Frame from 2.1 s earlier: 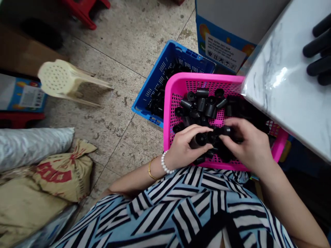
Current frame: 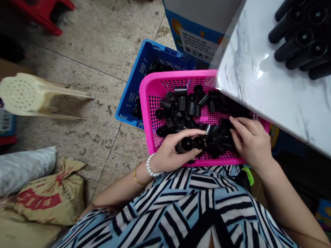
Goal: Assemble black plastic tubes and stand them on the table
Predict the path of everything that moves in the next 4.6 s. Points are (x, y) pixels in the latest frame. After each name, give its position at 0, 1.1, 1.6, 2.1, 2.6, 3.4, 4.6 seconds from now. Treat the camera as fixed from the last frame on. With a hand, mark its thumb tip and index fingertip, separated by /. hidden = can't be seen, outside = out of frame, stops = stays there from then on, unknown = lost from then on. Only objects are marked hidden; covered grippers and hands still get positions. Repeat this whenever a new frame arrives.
pink perforated basket: (203, 118) (203, 118) (201, 118) (199, 117) (213, 128) (209, 120) (209, 120)
black plastic tube: (186, 145) (174, 143) (171, 144) (161, 138) (152, 133) (188, 149) (185, 154)
left hand: (199, 153)/(204, 135) (182, 157)/(190, 152) (182, 159)/(187, 154) unknown
right hand: (229, 133)/(226, 116) (240, 133)/(241, 127) (233, 138)/(249, 119) (214, 147)/(206, 138) (252, 156)/(253, 142) (215, 118)/(218, 120) (238, 131)/(233, 124)

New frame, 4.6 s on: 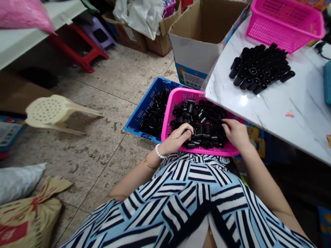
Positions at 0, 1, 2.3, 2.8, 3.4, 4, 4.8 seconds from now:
black plastic tube: (187, 133) (194, 132) hidden (186, 125) (186, 128) (194, 136) (197, 138)
left hand: (193, 133)/(193, 135) (199, 137)/(200, 128) unknown
right hand: (222, 125)/(219, 122) (205, 124)/(204, 125) (214, 120)/(211, 116) (200, 142)/(197, 138) (197, 139)/(197, 137) (204, 137)/(199, 126) (204, 139)/(202, 123)

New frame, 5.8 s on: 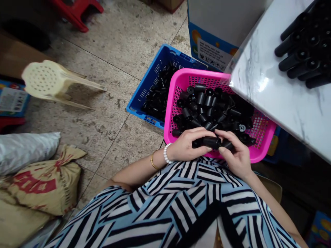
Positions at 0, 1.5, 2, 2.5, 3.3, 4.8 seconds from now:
black plastic tube: (207, 143) (262, 74) (277, 61) stops
left hand: (210, 148)/(216, 139) (260, 81)/(271, 67) (241, 141)/(247, 122) (229, 145)/(231, 136) (223, 153)/(220, 146) (224, 128)/(227, 122)
right hand: (220, 147)/(219, 135) (281, 135)/(280, 127) (237, 140)/(239, 130) (245, 141)/(241, 130) (222, 163)/(222, 137) (241, 135)/(237, 124)

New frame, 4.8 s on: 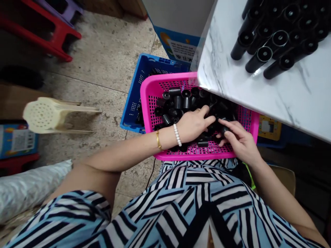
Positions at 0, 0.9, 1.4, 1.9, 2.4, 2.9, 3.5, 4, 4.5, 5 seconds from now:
black plastic tube: hidden hidden hidden hidden (200, 121) (201, 140) (202, 141) (203, 114) (183, 79) (228, 51)
black plastic tube: hidden hidden hidden hidden hidden (223, 145) (213, 139) (280, 108) (289, 78) (289, 71)
left hand: (209, 128)/(212, 121) (209, 135)/(215, 124) (202, 116)/(206, 118) (205, 116)/(204, 117) (207, 126)/(207, 110) (211, 150)/(210, 135) (214, 150)/(208, 139) (210, 121)/(216, 111) (195, 88)/(188, 71) (225, 53)/(218, 55)
right hand: (225, 133)/(219, 122) (225, 129)/(222, 115) (213, 126)/(217, 117) unknown

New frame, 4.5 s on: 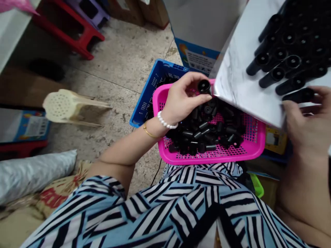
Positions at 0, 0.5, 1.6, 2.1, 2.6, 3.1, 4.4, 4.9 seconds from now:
black plastic tube: (203, 87) (244, 67) (249, 72) stops
black plastic tube: hidden hidden (330, 91) (315, 94) stops
black plastic tube: hidden hidden (213, 131) (208, 137) (190, 133) (195, 141) (202, 146) (201, 144)
short black tube piece: hidden hidden hidden hidden hidden hidden (230, 138) (212, 141)
left hand: (213, 97)/(208, 81) (243, 69)/(235, 70) (215, 138)/(219, 124) (211, 143)/(213, 132) (198, 139)/(194, 131) (203, 143)/(205, 136) (210, 154)/(214, 143) (208, 149)/(211, 140)
right hand: (284, 106)/(312, 87) (205, 151)/(197, 148) (313, 101)/outside (244, 144)/(242, 137) (233, 123)/(235, 114) (200, 147)/(203, 132) (228, 141)/(227, 128) (215, 145)/(215, 134)

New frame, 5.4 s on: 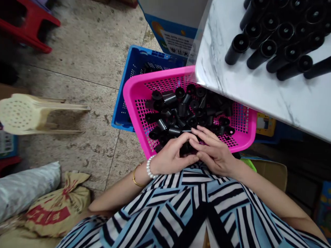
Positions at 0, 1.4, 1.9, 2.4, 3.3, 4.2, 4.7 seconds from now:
black plastic tube: (187, 147) (176, 140) hidden hidden hidden hidden hidden
short black tube piece: hidden (212, 140) (207, 139) (212, 136) (222, 132) (224, 132) (208, 133)
short black tube piece: hidden hidden hidden hidden hidden (205, 140) (194, 139)
left hand: (200, 156)/(198, 144) (185, 135)/(188, 134) unknown
right hand: (199, 154)/(189, 145) (204, 145)/(213, 139) (200, 141)/(204, 134) (208, 142)/(206, 127) (222, 135)/(223, 126) (226, 137)/(225, 126) (212, 141)/(207, 127)

